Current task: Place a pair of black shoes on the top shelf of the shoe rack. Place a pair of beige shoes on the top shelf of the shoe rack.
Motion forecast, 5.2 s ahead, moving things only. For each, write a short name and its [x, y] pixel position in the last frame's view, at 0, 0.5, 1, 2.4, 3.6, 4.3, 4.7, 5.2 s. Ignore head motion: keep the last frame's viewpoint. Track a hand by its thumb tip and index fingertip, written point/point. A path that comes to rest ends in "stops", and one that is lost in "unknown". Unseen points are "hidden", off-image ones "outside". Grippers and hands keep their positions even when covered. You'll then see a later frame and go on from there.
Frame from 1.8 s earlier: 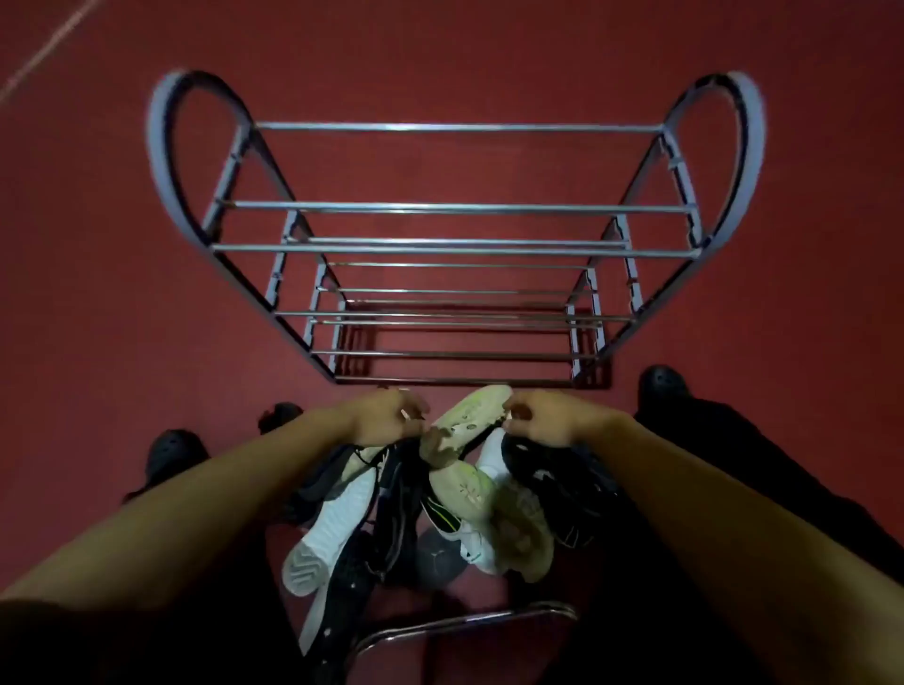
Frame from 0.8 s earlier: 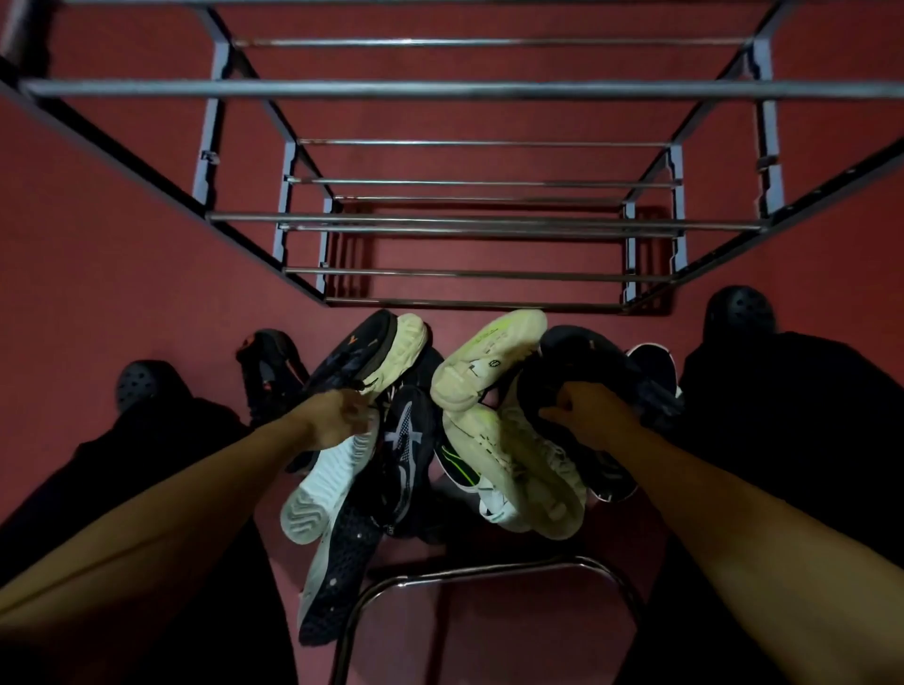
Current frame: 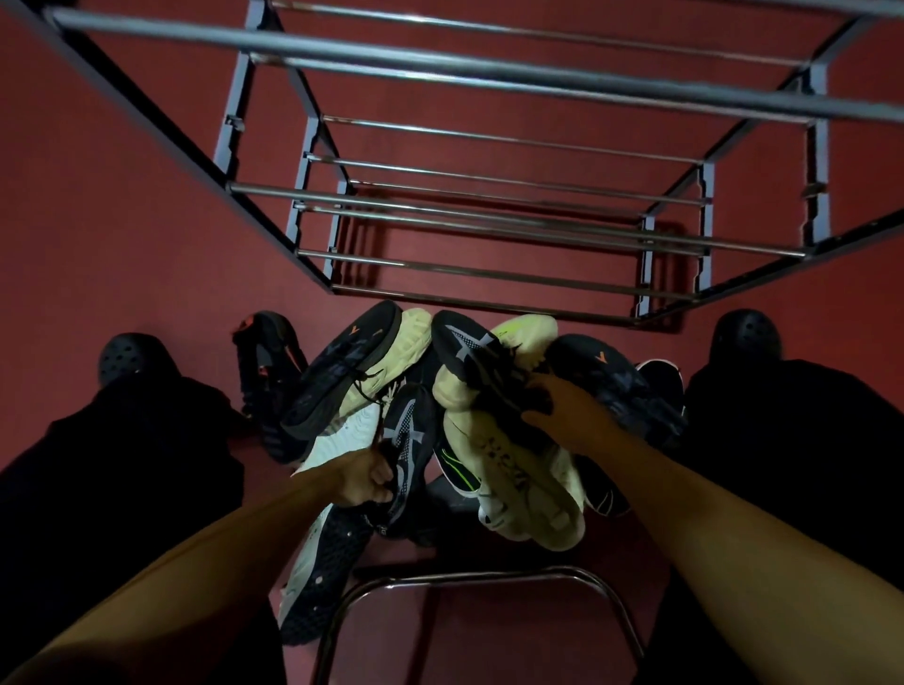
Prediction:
black sneaker with grey pattern: [404, 452] [406, 455] [401, 459] hidden outside outside stops
black sneaker with grey pattern: [487, 367] [494, 376] [501, 394] outside outside [448, 9] stops
left hand: [387, 498]/[383, 486] [382, 530]/[382, 511] [396, 504]/[398, 476] outside [304, 42]/outside [413, 410]/[392, 373] [448, 437]/[429, 413] [461, 384]/[447, 396]
right hand: [523, 415]/[526, 384] [516, 416]/[522, 408] [504, 410]/[503, 385] unknown

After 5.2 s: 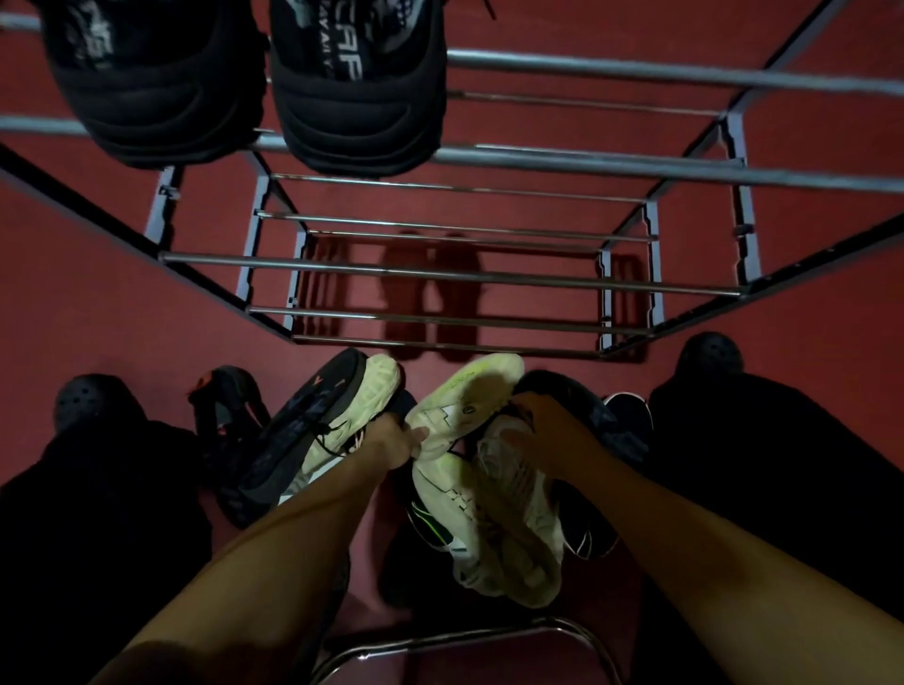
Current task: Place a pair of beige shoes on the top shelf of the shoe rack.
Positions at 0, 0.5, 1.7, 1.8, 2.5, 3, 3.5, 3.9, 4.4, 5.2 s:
beige sneaker with lime accent: [465, 404] [455, 404] [497, 397] [496, 396] [511, 410] [571, 508] hidden hidden hidden outside
beige sneaker with lime accent: [484, 525] [484, 525] [484, 525] [483, 527] [445, 530] outside hidden hidden outside [640, 11]
left hand: [426, 433]/[412, 446] [407, 429]/[404, 418] [403, 469]/[403, 447] [407, 479]/[411, 455] [415, 491]/[415, 490] [363, 613]/[369, 610] unknown
right hand: [500, 430]/[510, 398] [503, 405]/[519, 389] [538, 396]/[546, 397] [538, 396]/[548, 398] [564, 406]/[539, 396] [643, 480]/[656, 545] unknown

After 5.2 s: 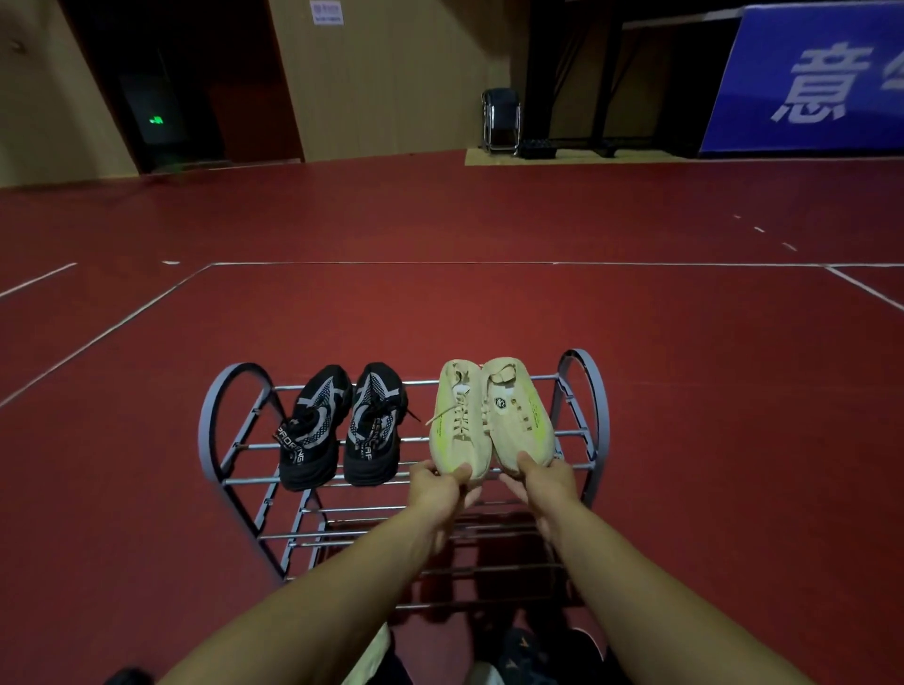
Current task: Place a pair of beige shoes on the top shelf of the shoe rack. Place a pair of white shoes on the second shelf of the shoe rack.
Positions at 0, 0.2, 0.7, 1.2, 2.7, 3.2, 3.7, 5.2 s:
beige sneaker with lime accent: [517, 414] [517, 415] [522, 435] stops
beige sneaker with lime accent: [460, 419] [462, 419] [467, 442] stops
white knit sneaker with dashed pattern: [484, 675] [484, 675] [484, 675] [484, 675] outside outside outside outside
white sneaker with ribbed white sole: outside outside outside outside outside outside outside [331, 666]
left hand: [469, 467]/[452, 463] [469, 473]/[446, 469] [432, 526]/[418, 503] [335, 653]/[331, 633] outside unknown
right hand: [517, 456]/[522, 454] [518, 456]/[540, 457] [477, 509]/[484, 491] [447, 667]/[449, 633] [403, 656]/[417, 652] [396, 680]/outside outside outside

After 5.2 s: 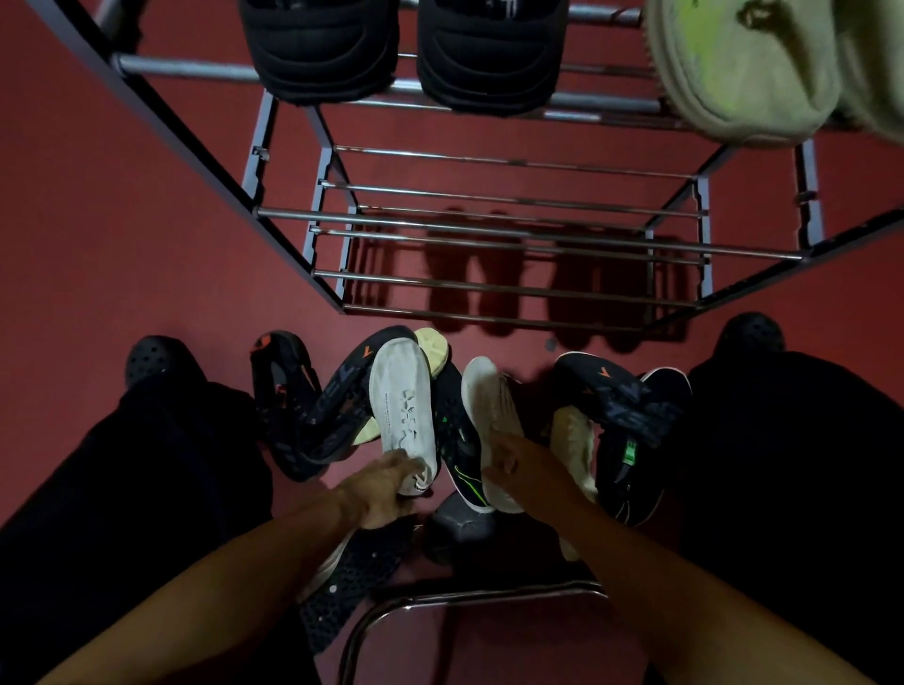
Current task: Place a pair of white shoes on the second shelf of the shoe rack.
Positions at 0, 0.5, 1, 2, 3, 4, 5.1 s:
white knit sneaker with dashed pattern: [353, 579] [353, 579] [357, 571] [441, 481] [442, 433] [446, 419] [447, 407]
left hand: [411, 507]/[420, 471] [388, 475]/[395, 474] [371, 527]/[379, 512] [435, 400]/[445, 399] [431, 456]/[427, 452] [436, 515]/[454, 471] [467, 464]/[458, 464]
right hand: [485, 469]/[488, 443] [545, 476]/[556, 461] [519, 479]/[523, 466] [433, 464]/[451, 446] [466, 439]/[461, 448] [495, 499]/[493, 461] [530, 445]/[516, 447]

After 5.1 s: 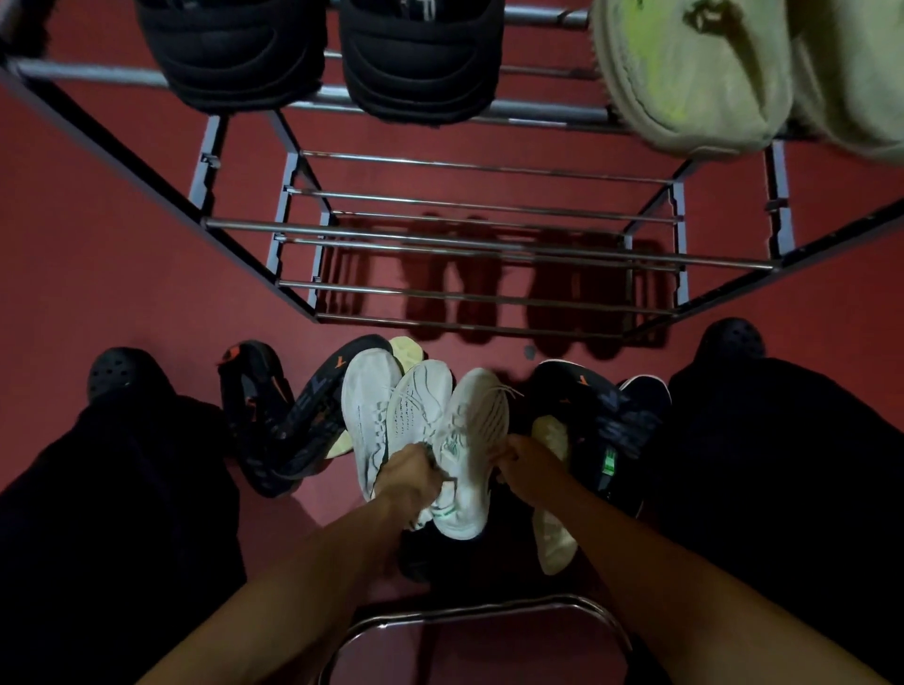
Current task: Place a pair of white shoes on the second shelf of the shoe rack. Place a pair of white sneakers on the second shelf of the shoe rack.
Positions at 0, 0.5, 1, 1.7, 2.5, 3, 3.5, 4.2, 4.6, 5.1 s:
white knit sneaker with dashed pattern: [469, 452] [437, 521] [425, 519] [445, 461] [401, 394] [310, 453] [315, 278] [333, 199] [310, 195] [310, 187]
white knit sneaker with dashed pattern: [420, 419] [448, 438] [471, 435] [492, 365] [504, 350] [527, 383] [507, 260] [443, 199] [422, 199] [420, 189]
left hand: [440, 478]/[431, 479] [386, 485]/[387, 477] [389, 428]/[405, 425] [395, 387]/[379, 317] [409, 441]/[419, 430] [307, 521]/[324, 474] [313, 339]/[320, 314] [336, 197]/[296, 197] [305, 236]/[263, 184] [271, 321]/[259, 321]
right hand: [503, 460]/[488, 462] [498, 406]/[523, 400] [546, 447]/[500, 493] [558, 425]/[534, 418] [567, 406]/[532, 393] [623, 461]/[571, 438] [531, 342]/[514, 317] [455, 241]/[451, 237] [418, 248]/[411, 267] [423, 386]/[436, 382]

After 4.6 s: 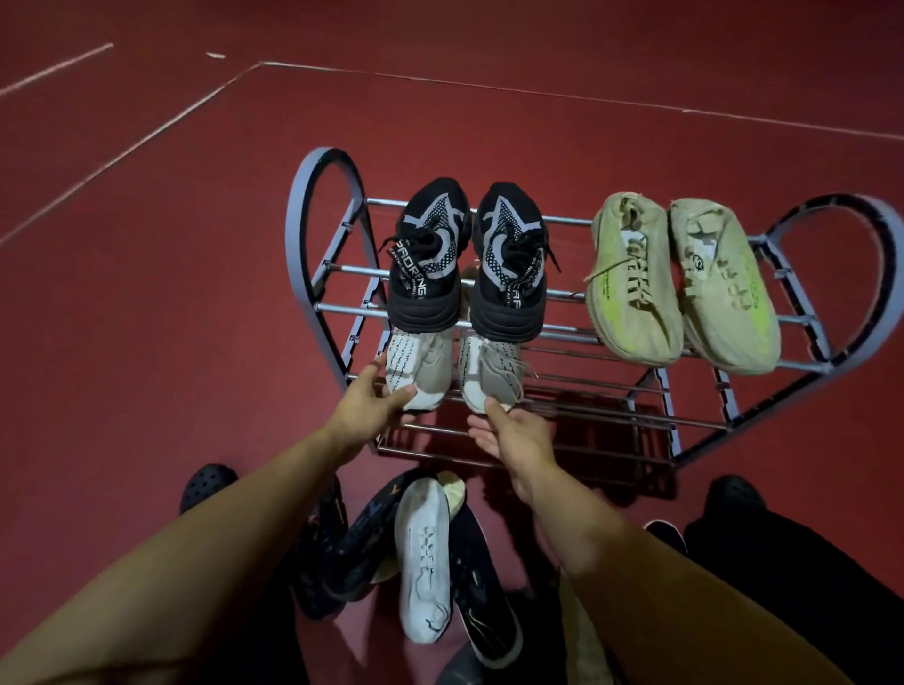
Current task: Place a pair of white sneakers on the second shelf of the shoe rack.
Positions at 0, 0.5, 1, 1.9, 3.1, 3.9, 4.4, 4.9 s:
white sneaker with ribbed white sole: [424, 559] [424, 559] [425, 551] [417, 553] [427, 567] [373, 540] [326, 562] [455, 552]
black shoe with green stripes: [483, 586] [483, 586] [483, 586] [471, 586] [513, 547] [515, 533] stops
dark shoe with red accents and grey sole: [466, 667] [466, 667] [466, 667] [466, 667] [481, 674] [446, 593] [460, 584] [460, 584]
left hand: [416, 388]/[389, 356] [381, 442]/[370, 442] [414, 512]/[401, 497] [412, 510]/[396, 518] [423, 517]/[412, 529] [376, 476]/[366, 497] [323, 499]/[307, 506] [440, 499]/[441, 515]
right hand: [486, 400]/[480, 412] [479, 500]/[487, 500] [501, 564]/[511, 556] [471, 621]/[508, 623] [503, 580]/[542, 618] [502, 564]/[489, 578] [527, 577]/[525, 587] [648, 604]/[645, 603]

